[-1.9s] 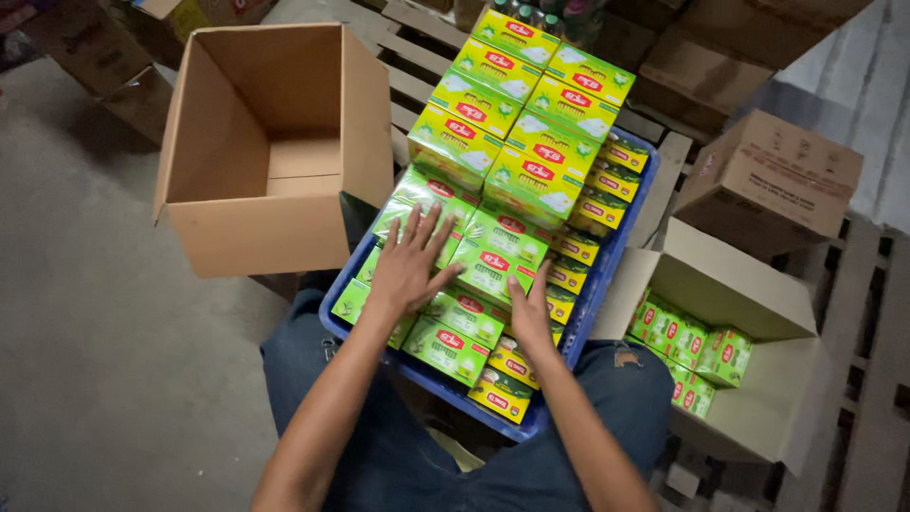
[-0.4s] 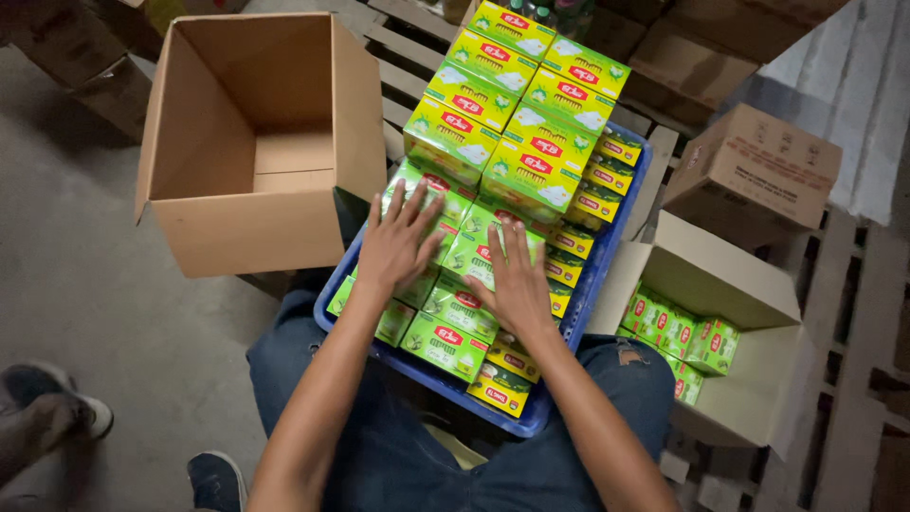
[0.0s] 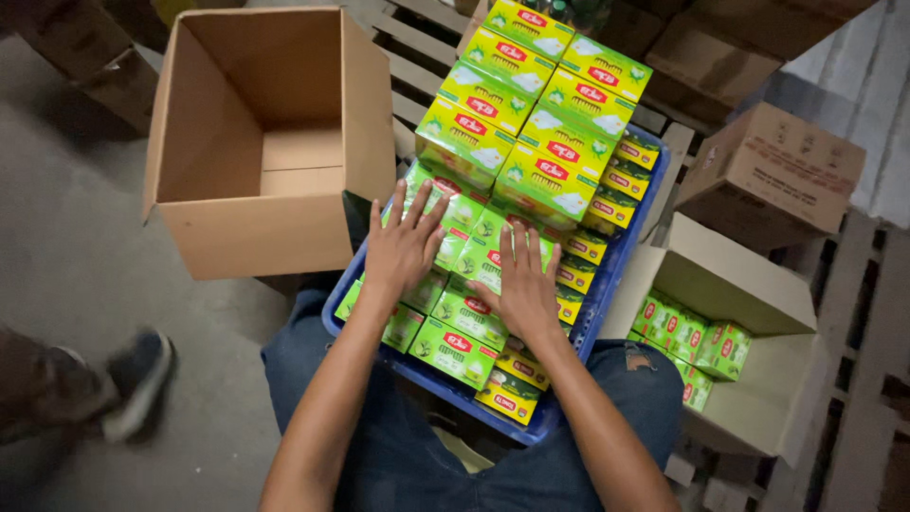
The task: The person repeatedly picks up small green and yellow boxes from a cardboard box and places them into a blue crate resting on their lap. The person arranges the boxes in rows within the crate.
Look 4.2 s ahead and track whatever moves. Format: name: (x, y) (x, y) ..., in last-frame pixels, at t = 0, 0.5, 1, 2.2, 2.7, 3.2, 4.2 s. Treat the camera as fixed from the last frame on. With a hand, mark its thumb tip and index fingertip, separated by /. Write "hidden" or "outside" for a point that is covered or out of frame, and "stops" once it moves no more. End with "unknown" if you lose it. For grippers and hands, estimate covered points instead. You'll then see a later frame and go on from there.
green tea box: (725, 350) (725, 350) (725, 350) (725, 347) (685, 355) (738, 321) (451, 316)
left hand: (444, 232)/(449, 198) (493, 259)/(512, 227) (627, 309)/(653, 305) (618, 309)/(649, 301) (622, 310)/(648, 305) (615, 342)/(653, 316) (436, 326)/(451, 286)
right hand: (468, 284)/(505, 229) (614, 339)/(624, 312) (673, 390)/(681, 380) (704, 374)/(703, 328) (677, 382)/(707, 368) (724, 365)/(772, 328) (539, 369)/(559, 319)

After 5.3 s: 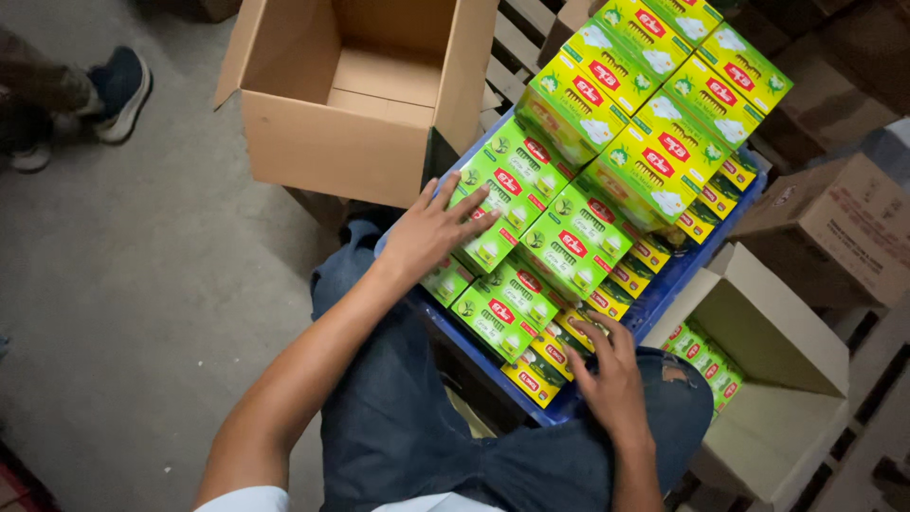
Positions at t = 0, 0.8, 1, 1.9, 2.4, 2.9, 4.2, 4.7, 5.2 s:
green tea box: (685, 321) (685, 321) (685, 321) (685, 321) (685, 321) (685, 321) (685, 321) (694, 320) (695, 346)
left hand: (447, 247)/(501, 212) (490, 283)/(512, 208) (518, 251)/(530, 192) (530, 220)/(540, 172) (530, 215)/(542, 171) (528, 199)/(533, 169) (707, 325)/(715, 321) (714, 320)/(722, 318) (712, 320)/(719, 319)
right hand: (568, 350)/(572, 323) (584, 350)/(593, 325) (585, 350)/(595, 326) (584, 347)/(592, 324) (581, 344)/(589, 322) (670, 367)/(671, 354) (655, 330)/(678, 334) (653, 330)/(692, 333) (654, 359)/(691, 368)

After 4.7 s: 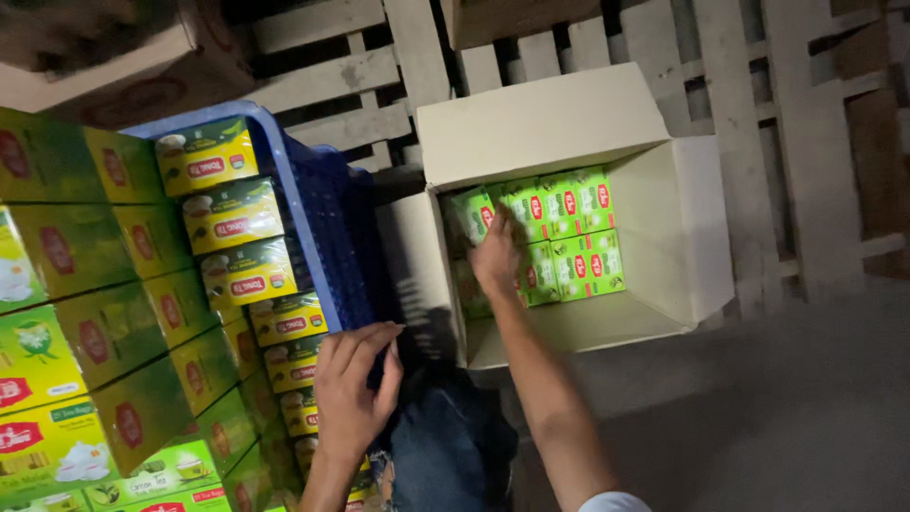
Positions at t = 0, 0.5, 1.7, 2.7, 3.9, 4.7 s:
green tea box: (473, 216) (510, 222) outside outside outside outside
left hand: (395, 345)/(401, 329) (392, 349)/(399, 336) outside outside outside outside/(43, 502)
right hand: (470, 245)/(501, 205) (506, 255)/(542, 222) outside (322, 505)/(312, 451) outside/(145, 503) outside/(135, 460)

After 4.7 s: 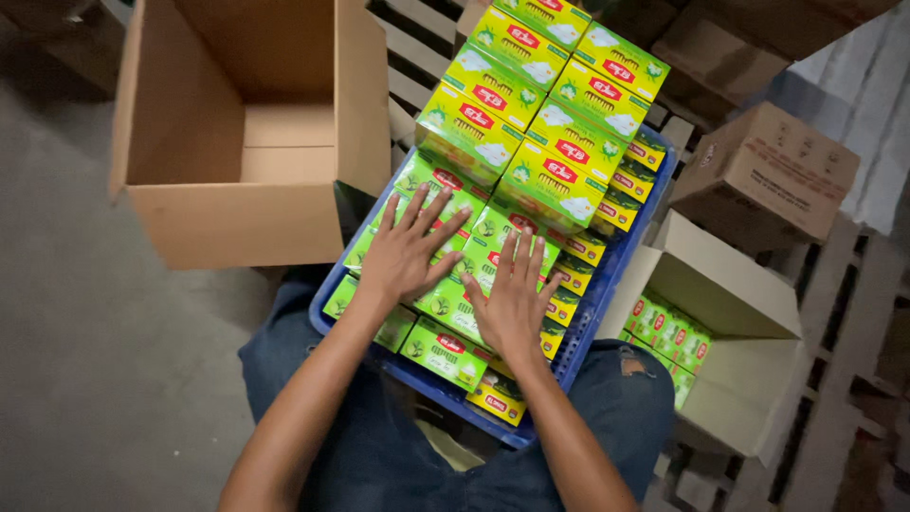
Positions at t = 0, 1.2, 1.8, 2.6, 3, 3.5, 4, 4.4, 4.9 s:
green tea box: hidden (622, 367) (622, 367) (631, 370) (633, 373) (649, 373) (710, 353) (644, 377) (521, 395)
left hand: (465, 255)/(470, 211) (631, 330)/(635, 327) (644, 317)/(653, 306) (644, 315)/(653, 307) (643, 314)/(652, 307) (644, 317)/(650, 314) (649, 343)/(668, 322) (635, 437)/(665, 344) (522, 439)/(527, 357)
right hand: (464, 272)/(509, 235) (676, 404)/(674, 390) (648, 366)/(637, 353) (633, 377)/(639, 345) (634, 382)/(632, 350) (643, 384)/(662, 355) (733, 373)/(764, 354) (670, 370)/(671, 358) (587, 343)/(568, 340)

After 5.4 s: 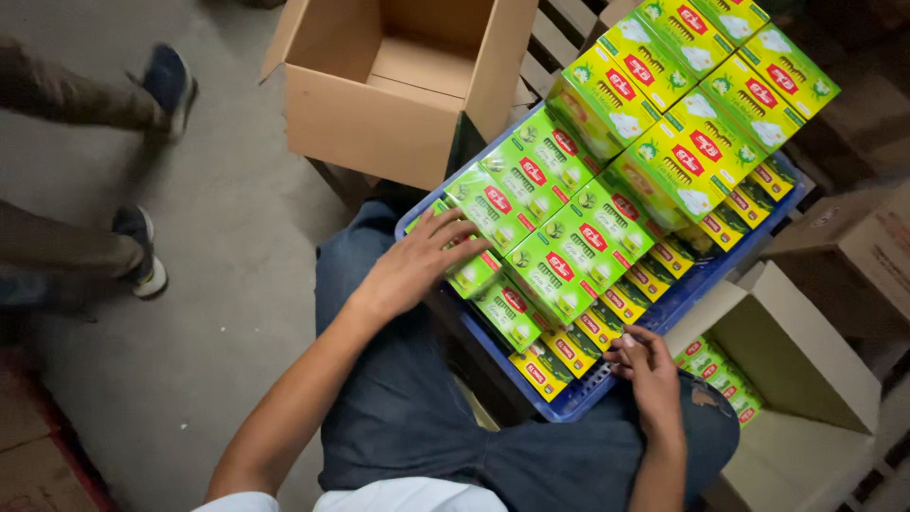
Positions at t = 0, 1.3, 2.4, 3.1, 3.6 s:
green tea box: (455, 253) (452, 230) hidden hidden hidden
green tea box: (689, 368) (689, 368) (689, 368) (683, 364) (646, 396)
left hand: (453, 264)/(488, 246) (510, 243)/(510, 195) (643, 359)/(694, 358) (682, 349)/(682, 354) (669, 348)/(682, 357)
right hand: (629, 340)/(625, 330) (614, 343)/(618, 328) (673, 427)/(678, 422) (674, 379)/(708, 361) (663, 372)/(682, 379)

